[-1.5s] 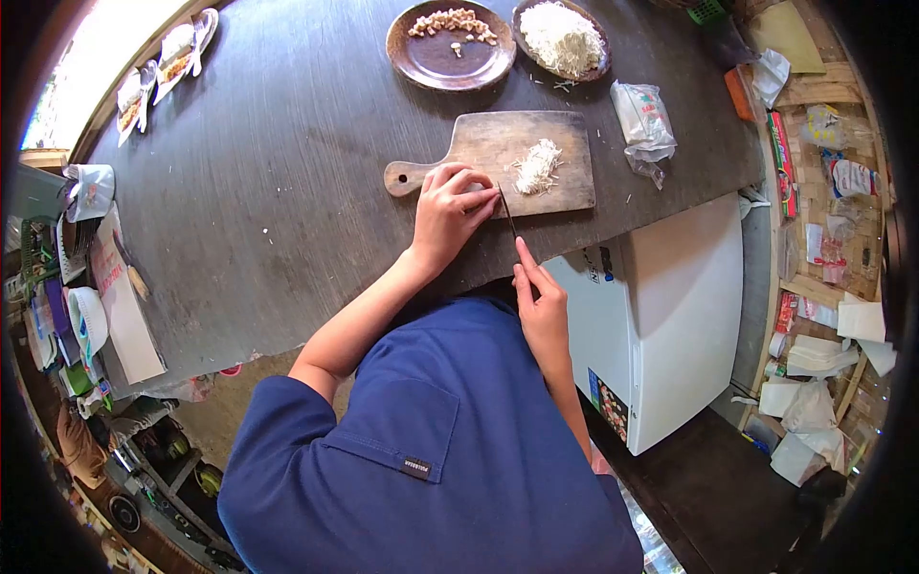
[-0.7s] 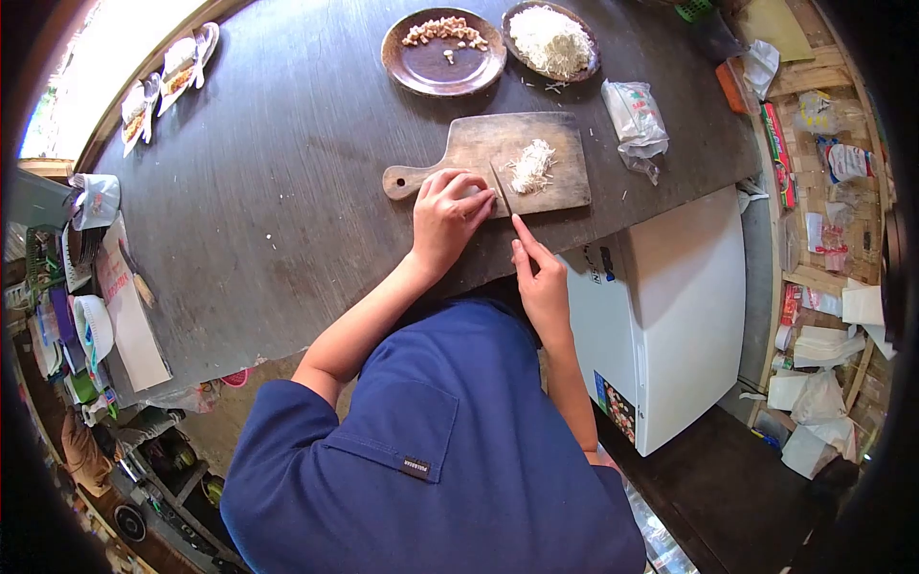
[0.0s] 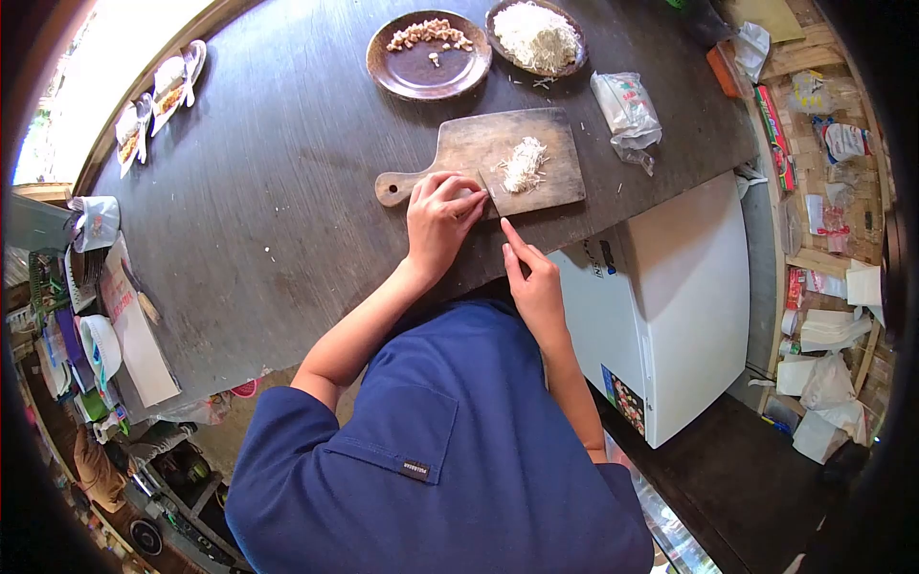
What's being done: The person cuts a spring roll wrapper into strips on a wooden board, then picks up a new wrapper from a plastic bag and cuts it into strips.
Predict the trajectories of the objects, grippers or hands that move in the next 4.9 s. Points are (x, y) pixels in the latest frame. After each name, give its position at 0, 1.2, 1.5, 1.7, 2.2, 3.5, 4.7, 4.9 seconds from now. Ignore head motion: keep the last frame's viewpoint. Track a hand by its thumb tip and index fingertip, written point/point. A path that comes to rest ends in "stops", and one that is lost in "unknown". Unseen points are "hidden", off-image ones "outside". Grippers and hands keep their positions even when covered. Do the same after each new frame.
small dark-handled knife: (497, 212) (502, 224) (500, 223) (499, 213) (502, 225) (571, 189) (650, 210) (649, 199)
left hand: (480, 204)/(481, 194) (480, 204)/(479, 195) (480, 205)/(479, 196) (480, 205)/(479, 196) (479, 204)/(479, 196) (491, 198)/(484, 167) (635, 128)/(633, 110) (633, 130)/(629, 113)
right hand: (504, 249)/(502, 220) (509, 261)/(509, 231) (507, 259)/(508, 228) (507, 249)/(508, 220) (509, 261)/(508, 232) (573, 218)/(571, 194) (650, 220)/(649, 206) (648, 208)/(646, 194)

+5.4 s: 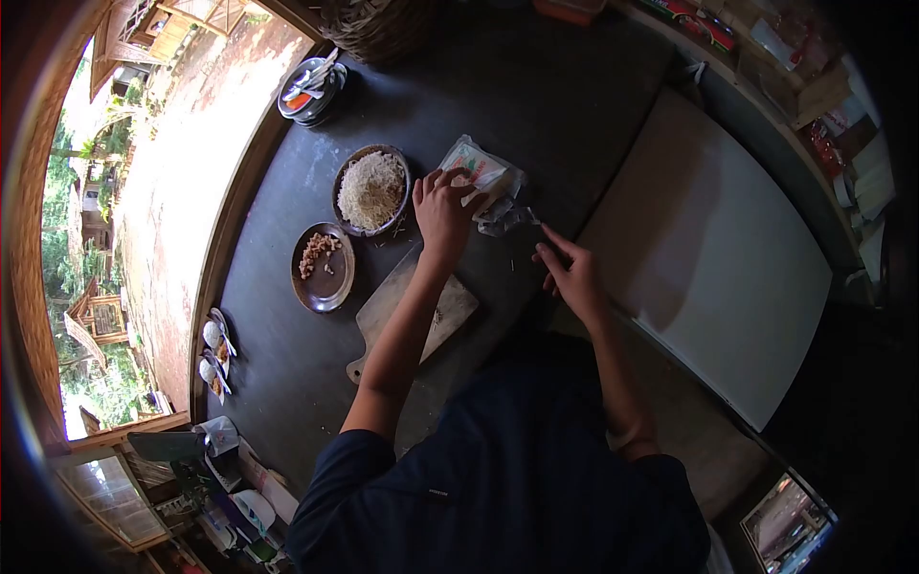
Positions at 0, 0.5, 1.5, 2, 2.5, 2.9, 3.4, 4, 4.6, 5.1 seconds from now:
small dark-handled knife: (543, 228) (544, 246) (425, 336) (408, 361) (406, 339) (402, 341) (402, 338) (404, 335) (405, 337) (418, 346)
white spring roll wrapper sheet: (485, 175) (486, 179) (381, 348) (384, 349) (394, 341) stops
left hand: (483, 197)/(475, 187) (486, 200)/(486, 196) (348, 333)/(363, 329) (397, 361)/(372, 328) (415, 357)/(388, 325) (418, 356)/(391, 330) (419, 355)/(389, 325) (412, 351)/(386, 325) (388, 329)/(374, 305) (388, 329)/(380, 308)
right hand: (538, 247)/(540, 225) (542, 272)/(544, 249) (431, 369)/(439, 334) (421, 380)/(410, 352) (423, 364)/(407, 338) (424, 365)/(404, 341) (427, 361)/(404, 339) (437, 357)/(407, 334) (443, 361)/(409, 338) (456, 371)/(421, 347)

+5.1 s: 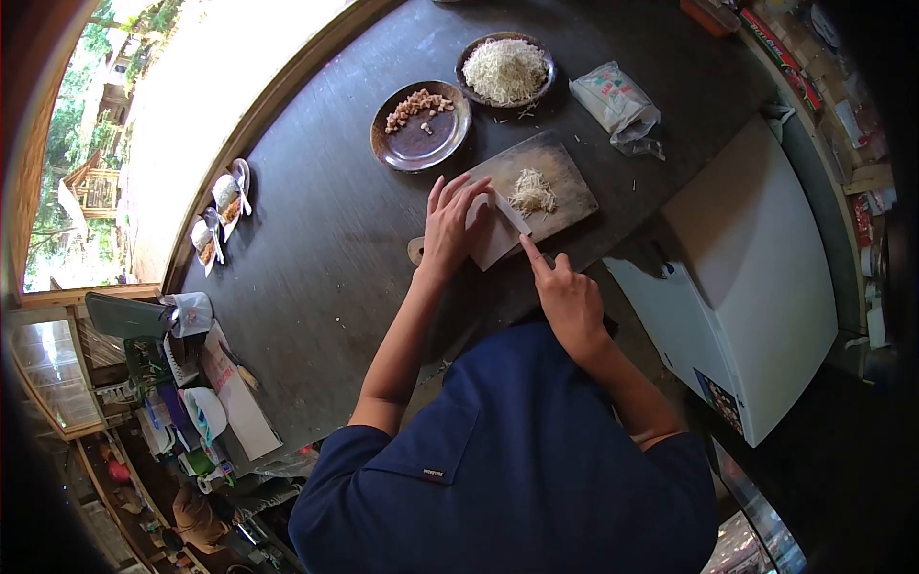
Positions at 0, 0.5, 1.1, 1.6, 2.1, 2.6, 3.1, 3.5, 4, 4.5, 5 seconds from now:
small dark-handled knife: (520, 234) (546, 262) (509, 224) (499, 223) (496, 223) (510, 238) (539, 272) (528, 245) (495, 229) stops
left hand: (484, 208)/(488, 180) (484, 207)/(487, 185) (475, 215)/(474, 193) (474, 215)/(473, 192) (473, 213)/(477, 173) (473, 214)/(479, 177) (474, 214)/(479, 180) (468, 216)/(467, 186) (470, 218)/(466, 191) (469, 219)/(464, 192) (470, 219)/(473, 181)
right hand: (552, 274)/(525, 235) (568, 305)/(552, 267) (522, 260)/(509, 226) (518, 260)/(501, 224) (531, 264)/(502, 224) (544, 279)/(517, 238) (564, 318)/(546, 277) (540, 290)/(532, 251) (517, 267)/(499, 230) stops

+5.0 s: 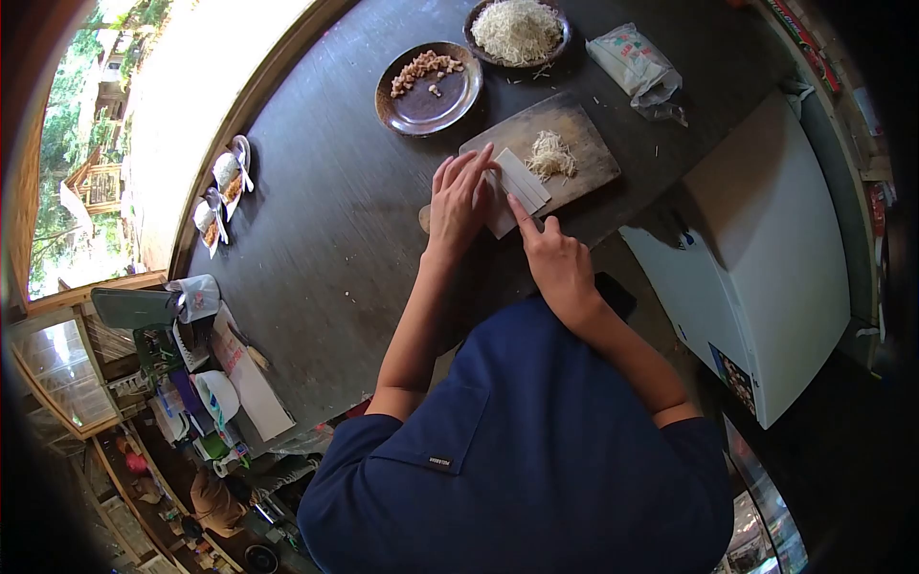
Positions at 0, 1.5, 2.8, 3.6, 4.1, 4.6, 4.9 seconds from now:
small dark-handled knife: (507, 194) (581, 228) (583, 209) (579, 207) (588, 197) (565, 202) (537, 210)
bunch of white wrapper strips: (524, 178) (524, 178) (524, 189) (517, 191) (526, 118) (510, 133) (510, 133)
left hand: (485, 184)/(488, 144) (505, 186)/(507, 141) (500, 189)/(508, 176) (502, 187)/(505, 181) (510, 126)/(510, 121) (491, 180)/(471, 135) (484, 241)/(480, 197)
right hand: (541, 240)/(513, 195) (585, 274)/(586, 234) (587, 250)/(591, 212) (585, 248)/(587, 209) (592, 237)/(596, 199) (575, 245)/(574, 205) (549, 247)/(542, 208)

